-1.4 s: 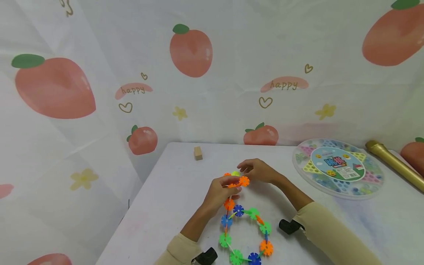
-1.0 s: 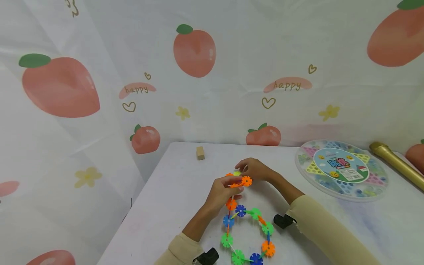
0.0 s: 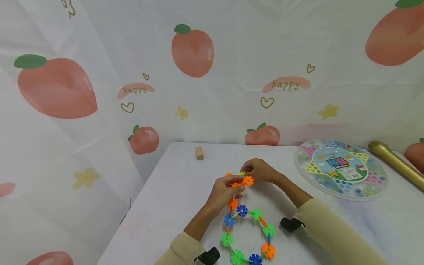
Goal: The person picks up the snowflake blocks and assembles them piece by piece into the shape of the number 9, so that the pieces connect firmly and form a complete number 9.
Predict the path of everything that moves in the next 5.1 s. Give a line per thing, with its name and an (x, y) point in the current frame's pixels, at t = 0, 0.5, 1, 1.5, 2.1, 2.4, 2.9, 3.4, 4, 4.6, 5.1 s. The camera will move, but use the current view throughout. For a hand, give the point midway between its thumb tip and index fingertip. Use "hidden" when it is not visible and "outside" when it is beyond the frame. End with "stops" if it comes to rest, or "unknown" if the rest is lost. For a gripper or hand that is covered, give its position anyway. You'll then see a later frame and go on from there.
yellow snowflake block: (242, 174) (254, 174) (261, 176) stops
right hand: (241, 176) (254, 176) (261, 177) (261, 178) (261, 179) (261, 180) (259, 177) (247, 173) (229, 178) (225, 181) (226, 181)

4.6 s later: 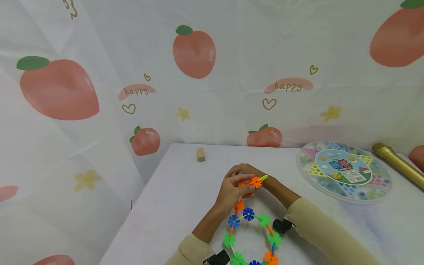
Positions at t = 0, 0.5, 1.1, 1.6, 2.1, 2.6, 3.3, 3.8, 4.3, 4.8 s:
yellow snowflake block: (264, 178) (264, 178) (262, 178) (258, 177) (255, 177) (256, 179) (257, 179) (256, 180) (254, 180) (252, 179)
right hand: (226, 183) (228, 183) (236, 183) (250, 180) (260, 175) (264, 173) (262, 174) (261, 176) (259, 177) (260, 173)

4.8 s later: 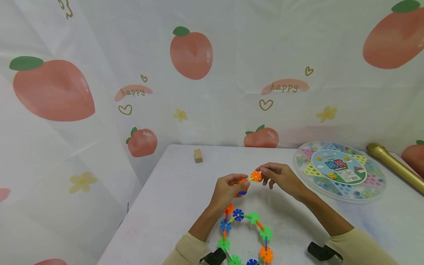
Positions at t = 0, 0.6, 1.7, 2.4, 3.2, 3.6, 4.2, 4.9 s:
dark blue snowflake block: (242, 192) (242, 192) (241, 192) (246, 191) (261, 176) stops
right hand: (257, 173) (248, 178) (241, 190) (246, 191) (261, 178) (264, 175) stops

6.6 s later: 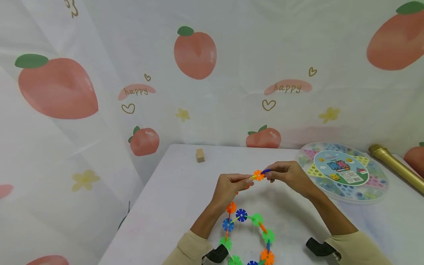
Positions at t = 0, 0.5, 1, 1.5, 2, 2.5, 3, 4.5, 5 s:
multicolored snowflake block assembly: (241, 216) (241, 215) (240, 215) (244, 215) (244, 217) (243, 217) (243, 217) (248, 204) (256, 196)
yellow snowflake block: (253, 178) (251, 179) (252, 181) (257, 182) (258, 183) (257, 184) (257, 185) (263, 186) (263, 183)
orange snowflake block: (259, 175) (256, 176) (258, 178) (263, 179) (264, 180) (263, 180) (263, 182) (269, 186) (271, 190)
dark blue snowflake block: (266, 172) (264, 172) (266, 174) (270, 175) (271, 177) (270, 178) (270, 179) (275, 183) (273, 179)
left hand: (252, 180) (248, 179) (246, 180) (248, 183) (248, 185) (248, 185) (249, 187) (242, 188) (248, 194)
right hand: (264, 175) (268, 177) (262, 207) (258, 224) (257, 226) (257, 228) (256, 225) (270, 208) (275, 190)

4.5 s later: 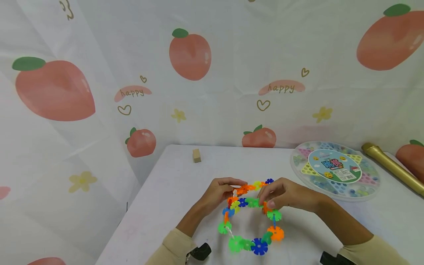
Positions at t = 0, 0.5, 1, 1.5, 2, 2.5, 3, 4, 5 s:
multicolored snowflake block assembly: (243, 202) (250, 194) (255, 184) (251, 174) (253, 175) (255, 176) (253, 180) (251, 183) (250, 188)
yellow snowflake block: (258, 185) (257, 182) (260, 193) (264, 208) (264, 214) (262, 218) (265, 223) (247, 217) (242, 215)
orange snowflake block: (264, 184) (265, 188) (266, 192) (271, 210) (270, 219) (265, 224) (268, 229) (246, 222) (224, 220)
dark blue snowflake block: (269, 181) (267, 177) (270, 194) (278, 216) (278, 225) (271, 229) (274, 234) (246, 228) (231, 221)
left hand: (238, 187) (243, 193) (243, 193) (246, 190) (248, 194) (248, 191) (248, 180) (252, 179) (259, 192)
right hand: (264, 205) (268, 187) (271, 173) (276, 154) (269, 163) (271, 164) (264, 170) (264, 172) (266, 164)

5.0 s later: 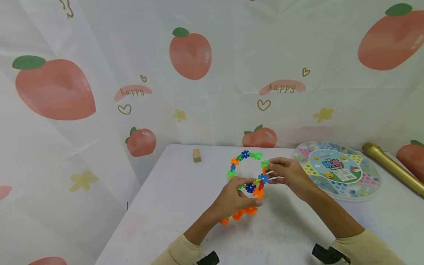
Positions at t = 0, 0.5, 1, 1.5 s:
multicolored snowflake block assembly: (250, 188) (259, 186) (266, 187) (269, 191)
yellow snowflake block: (242, 215) (240, 214) (250, 215) (259, 220)
orange snowflake block: (224, 220) (233, 216) (243, 218) (252, 224)
dark blue snowflake block: (231, 221) (226, 218) (236, 219) (246, 227)
left hand: (260, 192) (250, 195) (241, 221) (248, 227)
right hand: (266, 164) (274, 165) (278, 167) (278, 170)

